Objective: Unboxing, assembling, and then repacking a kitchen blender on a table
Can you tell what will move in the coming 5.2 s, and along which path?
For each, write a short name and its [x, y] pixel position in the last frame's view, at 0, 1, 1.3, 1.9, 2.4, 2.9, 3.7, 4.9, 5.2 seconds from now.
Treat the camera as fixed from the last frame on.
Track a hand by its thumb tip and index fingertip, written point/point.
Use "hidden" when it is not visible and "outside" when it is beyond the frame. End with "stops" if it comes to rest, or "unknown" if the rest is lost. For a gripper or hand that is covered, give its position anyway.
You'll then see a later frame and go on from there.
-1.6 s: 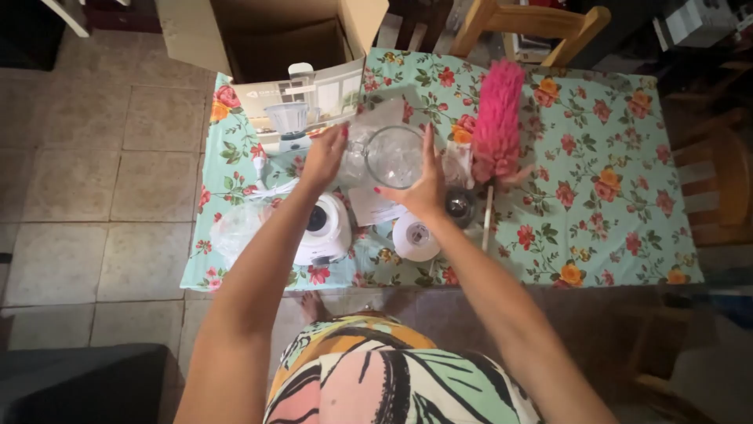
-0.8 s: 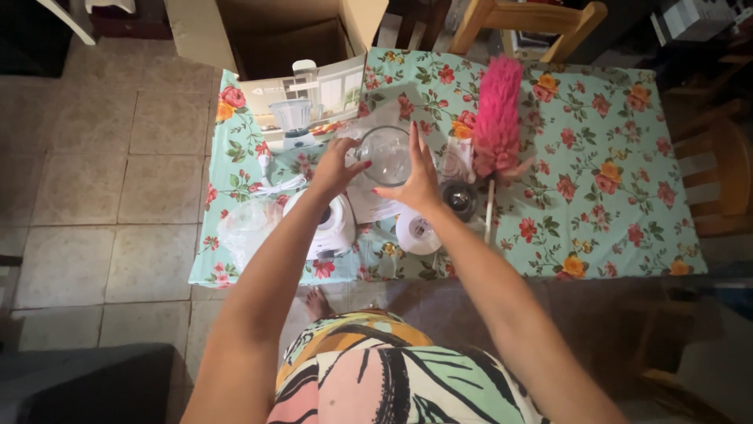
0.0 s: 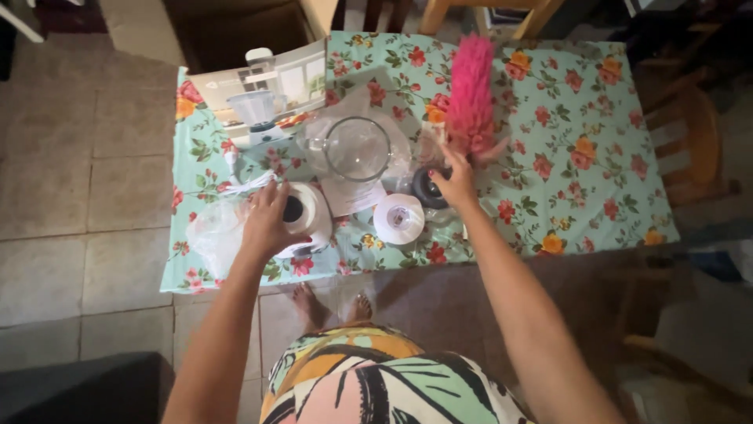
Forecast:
dark gray blade collar: [432, 187] [443, 176] [448, 165] [361, 181] [296, 200] [295, 204] stops
left hand: [307, 243]/[287, 182] [313, 240]/[266, 189] [313, 239]/[266, 189] [314, 239]/[266, 184] [268, 228]/[257, 188] [277, 220]/[265, 202] [282, 225]/[264, 208] [309, 243]/[262, 193] [308, 241]/[265, 193]
right hand: [430, 172]/[440, 142] [430, 190]/[460, 164] [478, 161]/[456, 155] [375, 195]/[370, 185] [299, 228]/[291, 174] [312, 226]/[274, 182] [323, 214]/[260, 201] [293, 241]/[291, 156] [281, 237]/[311, 164]

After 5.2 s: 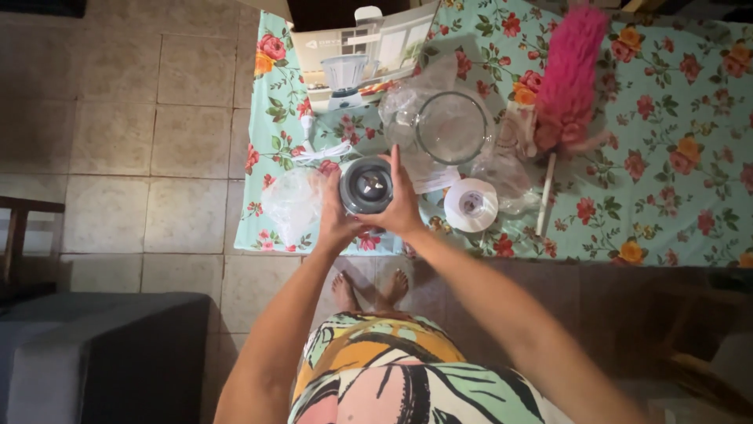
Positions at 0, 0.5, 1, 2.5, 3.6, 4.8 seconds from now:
clear glass blender jar: [449, 130] [449, 130] [449, 130] [449, 130] [449, 130] [459, 116]
left hand: [378, 223]/[341, 168] [373, 218]/[339, 171] [376, 223]/[343, 164] [369, 223]/[341, 167] [318, 215]/[312, 184] [382, 220]/[350, 161]
right hand: [355, 217]/[397, 146] [343, 207]/[413, 168] [361, 217]/[395, 137] [360, 215]/[411, 143] [429, 162]/[519, 116] [444, 154]/[495, 126]

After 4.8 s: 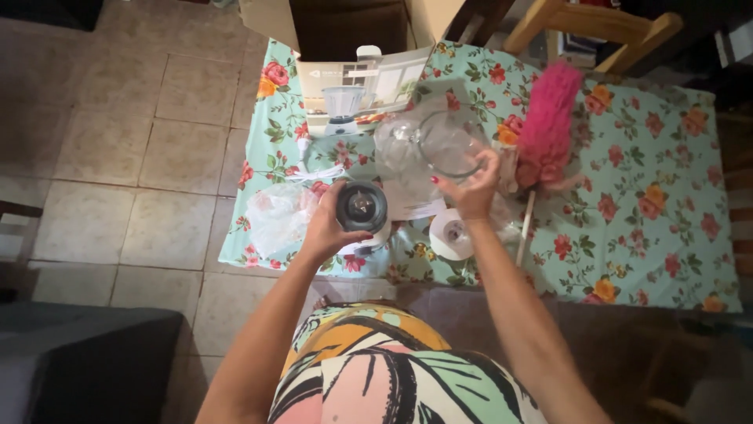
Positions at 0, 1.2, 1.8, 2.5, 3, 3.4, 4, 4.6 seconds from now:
clear glass blender jar: [448, 146] [371, 166] [366, 177] [368, 179] [367, 172] [359, 179] [361, 181] [361, 173]
dark gray blade collar: [361, 206] [359, 229] stops
left hand: [370, 239]/[344, 181] [330, 226]/[332, 225] [331, 246]/[328, 241] [303, 184]/[312, 165] [311, 144]/[324, 133] [350, 242]/[310, 161] [361, 234]/[332, 148] [374, 235]/[318, 166]
right hand: [433, 180]/[481, 158] [417, 185]/[394, 115] [403, 210]/[385, 125] [363, 230]/[411, 175] [395, 214]/[400, 190] [352, 227]/[374, 214] [396, 196]/[396, 196] [361, 234]/[349, 203]

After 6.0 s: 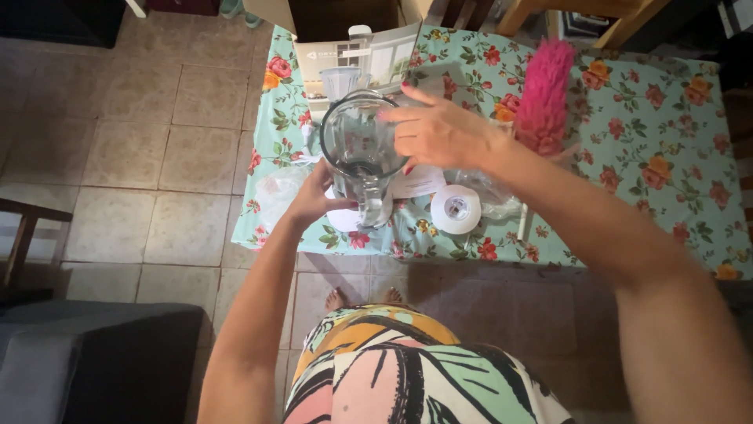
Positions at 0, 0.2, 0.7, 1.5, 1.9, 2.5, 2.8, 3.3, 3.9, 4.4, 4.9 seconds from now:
left hand: [362, 207]/[345, 150] [359, 209]/[338, 141] [335, 193]/[339, 179] [373, 214]/[325, 171] [381, 196]/[320, 147] [365, 210]/[303, 157] [364, 217]/[344, 163] [370, 218]/[341, 173] [370, 218]/[341, 174] [371, 211]/[357, 175] [378, 211]/[334, 158]
right hand: [398, 174]/[405, 150] [388, 192]/[392, 157] [364, 204]/[357, 164] [361, 200]/[336, 115] [388, 198]/[325, 121] [368, 197]/[339, 95] [371, 197]/[330, 114] [353, 193]/[343, 94] [350, 189]/[348, 88] [361, 189]/[382, 74] [384, 189]/[387, 64]

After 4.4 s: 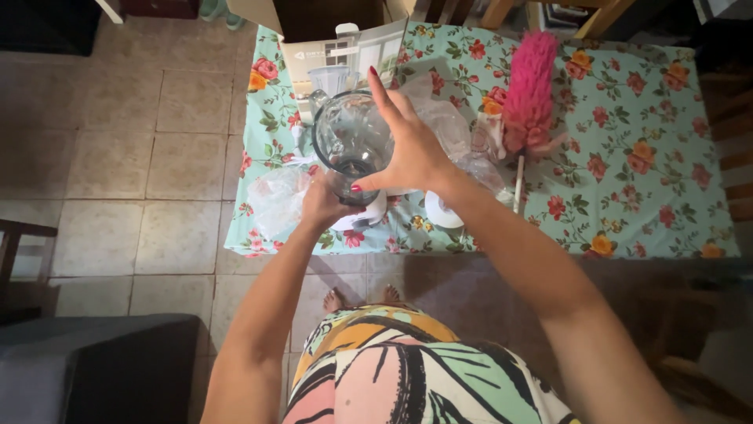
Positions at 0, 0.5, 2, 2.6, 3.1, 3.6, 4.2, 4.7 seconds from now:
round white blender lid: [445, 208] [445, 208] [449, 202] [447, 201] [458, 169] [374, 111] [365, 124] [370, 123]
left hand: [365, 209]/[350, 174] [372, 209]/[326, 158] [372, 196]/[291, 126] [375, 181]/[332, 120] [379, 184]/[314, 118] [382, 183]/[316, 114] [378, 183]/[309, 115] [391, 196]/[369, 120]
right hand: [356, 187]/[372, 72] [379, 186]/[376, 62] [457, 199]/[466, 177] [425, 222]/[457, 178] [466, 175]/[474, 148] [379, 171]/[375, 81] [382, 175]/[349, 114] [397, 103]/[387, 64]

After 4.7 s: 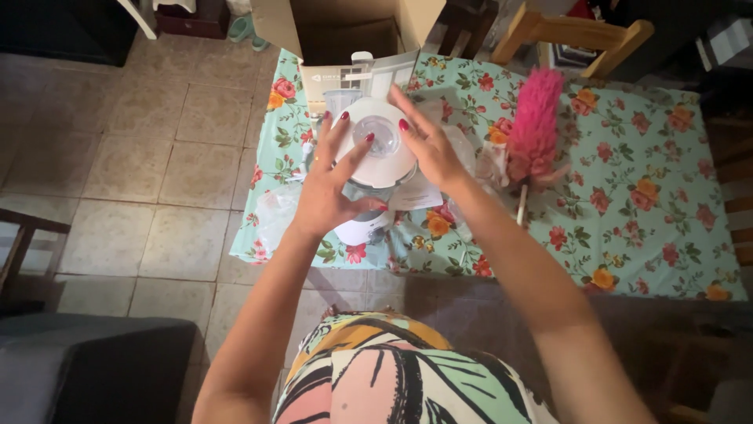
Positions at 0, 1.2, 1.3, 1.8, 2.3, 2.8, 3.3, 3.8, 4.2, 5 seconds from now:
left hand: [390, 211]/[373, 138] [391, 202]/[369, 131] [372, 163]/[362, 113] [356, 107]/[365, 95] [353, 104]/[360, 94] [352, 110]/[359, 100] [371, 143]/[323, 138] [332, 134]/[335, 116] [313, 139]/[315, 124] [336, 196]/[331, 163]
right hand: [401, 124]/[394, 89] [391, 127]/[380, 102] [391, 124]/[372, 102] [389, 121]/[370, 98] [384, 116]/[369, 100] [379, 120]/[368, 111] [412, 129]/[389, 142] [406, 136]/[387, 129] [424, 163]/[402, 148] [452, 271]/[455, 252]

